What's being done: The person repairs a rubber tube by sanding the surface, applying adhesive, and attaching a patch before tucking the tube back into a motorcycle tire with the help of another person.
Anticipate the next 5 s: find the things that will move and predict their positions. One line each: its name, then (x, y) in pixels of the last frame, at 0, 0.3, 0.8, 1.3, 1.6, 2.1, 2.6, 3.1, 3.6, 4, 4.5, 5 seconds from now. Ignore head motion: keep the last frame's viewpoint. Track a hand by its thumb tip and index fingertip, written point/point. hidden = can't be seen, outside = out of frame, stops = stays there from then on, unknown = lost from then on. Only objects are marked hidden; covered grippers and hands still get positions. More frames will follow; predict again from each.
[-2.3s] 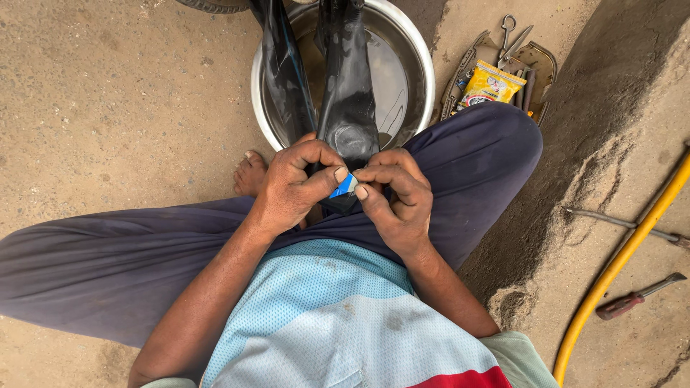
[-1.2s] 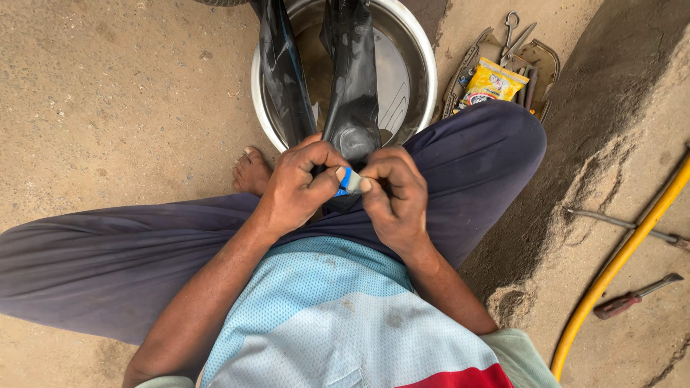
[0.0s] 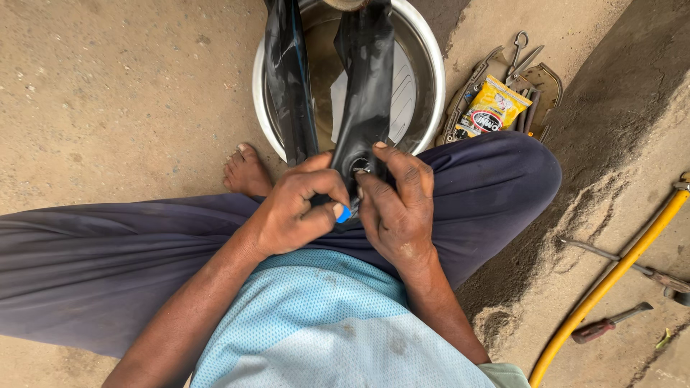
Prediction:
black rubber inner tube: (363, 124) (356, 116) (367, 103) (366, 101) (371, 88) (288, 78) (320, 66) (336, 78) (309, 73) (279, 70) (329, 65) (316, 86)
round tube patch: (361, 168) (351, 158) (360, 140) (356, 132) (364, 125) (275, 118) (318, 108) (328, 117) (301, 110) (267, 107) (321, 104) (306, 116)
blue patch backing piece: (343, 213) (329, 193) (320, 98) (339, 113) (349, 121) (364, 132) stops
flat metal plate: hidden hidden hidden hidden hidden hidden hidden hidden hidden (422, 89) (392, 128) (330, 211)
left hand: (332, 211)/(336, 208) (324, 191)/(328, 192) (331, 156)/(337, 129) (352, 125)/(349, 126) (358, 116)/(343, 139) (265, 116)/(275, 102) (296, 104)/(306, 84) (304, 102)/(314, 95) (275, 112)/(290, 89) (237, 104)/(252, 85) (306, 133)/(311, 73) (288, 125)/(294, 68)
right hand: (362, 186)/(362, 178) (354, 210)/(354, 192) (383, 122)/(393, 89) (381, 129)/(404, 88) (370, 127)/(397, 92) (556, 111)/(564, 103) (485, 96)/(493, 97) (546, 141)/(533, 135) (452, 115)/(451, 112) (414, 99)/(408, 111) (537, 159)/(536, 149) (329, 185)/(310, 144)

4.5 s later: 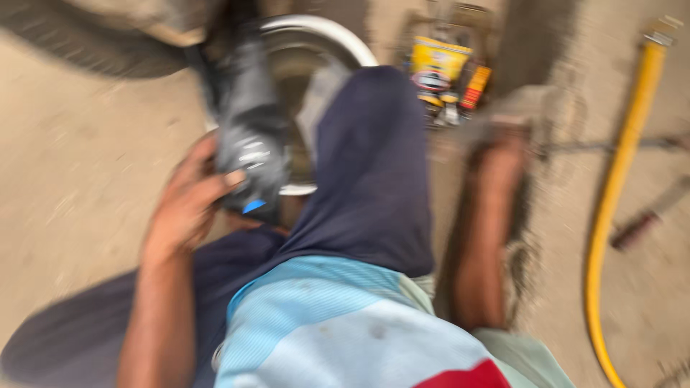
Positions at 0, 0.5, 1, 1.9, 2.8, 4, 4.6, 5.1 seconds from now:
black rubber inner tube: (250, 124) (244, 143) (216, 141) (244, 114) (256, 137) (254, 138) (288, 142) (329, 142)
round tube patch: (251, 153) (243, 166) (206, 178) (245, 135) (253, 158) (244, 153) (276, 154) (219, 159)
flat metal plate: (356, 153) (296, 232) (261, 214) (310, 179) (315, 198) (319, 204) (352, 211) (406, 204)
red-handled screwdriver: (650, 216) (650, 216) (650, 216) hidden (346, 114) (346, 140) (368, 137) (398, 180)
left hand: (239, 178)/(240, 134) (224, 177)/(226, 136) (209, 181)/(218, 162) (215, 124)/(222, 125) (239, 174)/(238, 135) (172, 152)/(231, 136) (227, 161)/(268, 141) (325, 178)/(306, 140)
right hand: (515, 130)/(512, 122) (276, 213)/(261, 187) (294, 223)/(289, 184) (503, 119)/(544, 107) (365, 113)/(385, 115) (401, 118)/(403, 118) (385, 165)/(386, 151) (396, 218)/(396, 212)

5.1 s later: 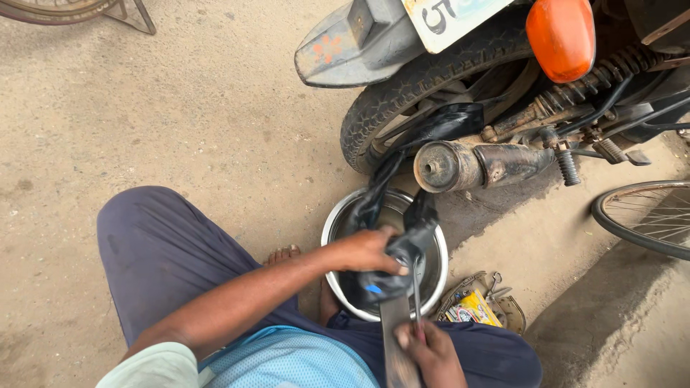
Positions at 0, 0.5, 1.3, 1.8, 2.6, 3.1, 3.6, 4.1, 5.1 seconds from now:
black rubber inner tube: (401, 250) (343, 170) (497, 183) (567, 95) (513, 115) (477, 129) (486, 102) stops
round tube patch: (361, 209) (324, 181) hidden hidden hidden hidden hidden hidden hidden
flat metal plate: (398, 334) (468, 358) outside outside outside outside outside hidden hidden
red-handled screwdriver: (417, 313) (467, 335) (553, 373) stops
round steel basin: (385, 255) (385, 255) (385, 255) (385, 255) (385, 255) (385, 255) (376, 200) (350, 219) (179, 185)
left hand: (400, 275)/(393, 238) (321, 171)/(316, 157) (326, 230)/(301, 147) (421, 119)/(401, 55) (408, 167)/(420, 127) (389, 162)/(407, 125) (310, 190)/(288, 173) (301, 195)/(303, 194) (102, 153)/(101, 155)
right hand: (404, 341)/(403, 336) (540, 374)/(565, 376) (414, 200)/(403, 183) (521, 179)/(519, 170) (544, 128)/(534, 117) (444, 152)/(451, 155) (417, 199)/(427, 202) (407, 205)/(411, 210) (255, 183)/(258, 189)

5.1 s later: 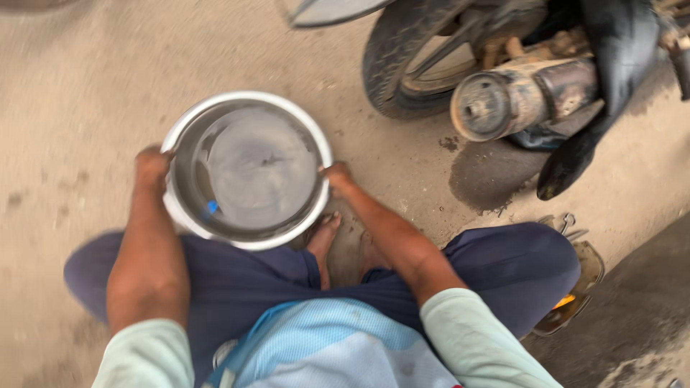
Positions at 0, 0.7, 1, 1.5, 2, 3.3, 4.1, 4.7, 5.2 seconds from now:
round steel basin: (246, 170) (211, 155) stops
motorcycle rear tire: (399, 54) (399, 54) outside outside outside (387, 6) (380, 18) (384, 14) outside
left hand: (180, 143)/(179, 145) (333, 32)/(328, 17) (363, 19)/(367, 31) (315, 39)/(336, 46) (321, 19)/(337, 36) (329, 40)/(349, 42) (340, 36)/(347, 33) (363, 31)/(363, 30) (332, 35)/(346, 49)
right hand: (314, 164)/(317, 169) (370, 119)/(375, 134) (443, 40)/(406, 36) (373, 68)/(350, 68) (362, 111)/(361, 87) (406, 66)/(387, 37) (398, 82)/(391, 52) (372, 114)/(374, 85) (438, 32)/(404, 20)

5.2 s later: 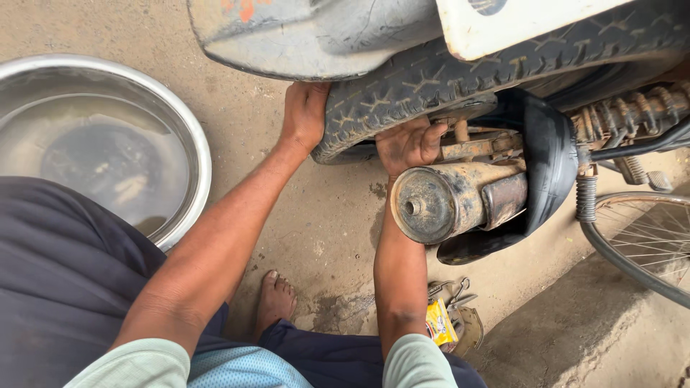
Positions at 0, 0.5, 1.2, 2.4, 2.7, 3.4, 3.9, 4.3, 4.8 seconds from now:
black rubber inner tube: (548, 162) (548, 162) (548, 162) (548, 162) (548, 162) (541, 187) (549, 181) (554, 170) (528, 173)
motorcycle rear tire: (404, 86) (411, 79) (409, 81) (401, 85) (398, 80) (399, 106) (395, 90) (397, 92) (405, 98)
left hand: (323, 73)/(330, 85) (318, 72)/(323, 97) (315, 75)/(324, 103) (303, 84)/(317, 112) (299, 82)/(315, 111) (342, 72)/(343, 67) (325, 66)/(341, 90) (322, 66)/(332, 86) (393, 72)/(385, 52)
right hand: (444, 130)/(413, 98) (446, 129)/(397, 87) (416, 125)/(398, 100) (421, 124)/(425, 111) (363, 134)/(360, 128) (411, 256)/(412, 246) (358, 158)/(373, 141) (377, 176)/(382, 157) (373, 253)/(378, 235)

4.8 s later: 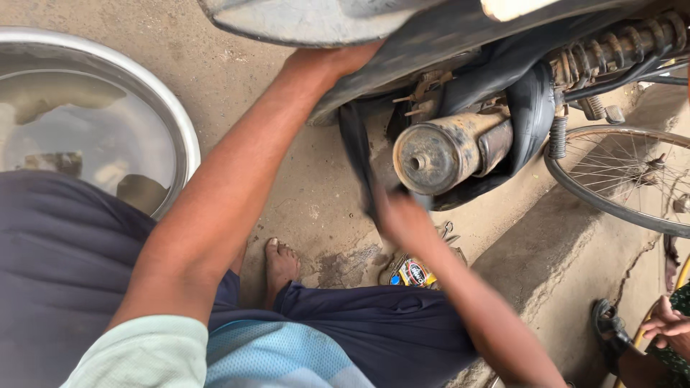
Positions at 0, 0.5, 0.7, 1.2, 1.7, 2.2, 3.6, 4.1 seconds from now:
motorcycle rear tire: (404, 54) (388, 51) (412, 52) (393, 57) (410, 53) (433, 50) (397, 79) (391, 69)
left hand: (393, 26)/(381, 5) (319, 36)/(323, 44) (390, 18)/(385, 4) (324, 37)/(328, 37) (451, 25)/(442, 6) (430, 49)/(409, 9) (327, 56)/(314, 50) (341, 63)/(332, 47)
right hand: (376, 213)/(379, 196) (332, 164)/(374, 118) (328, 154)/(339, 133) (469, 248)/(483, 224) (351, 167)/(365, 155) (372, 199)/(380, 166) (405, 101)/(391, 70) (442, 92)/(427, 56)

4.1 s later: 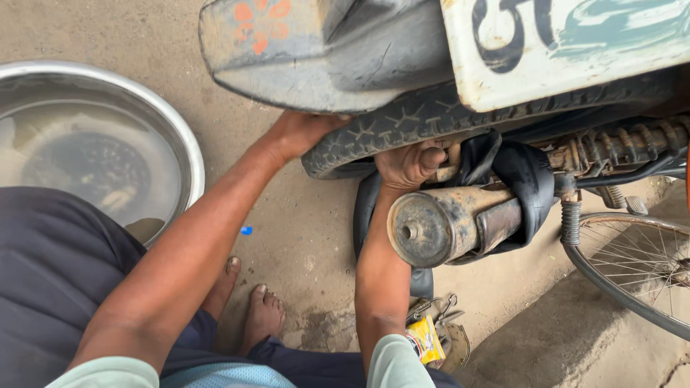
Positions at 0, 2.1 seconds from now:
left hand: (347, 113)/(343, 95) (326, 107)/(326, 98)
right hand: (440, 152)/(428, 118) (346, 163)/(341, 142)

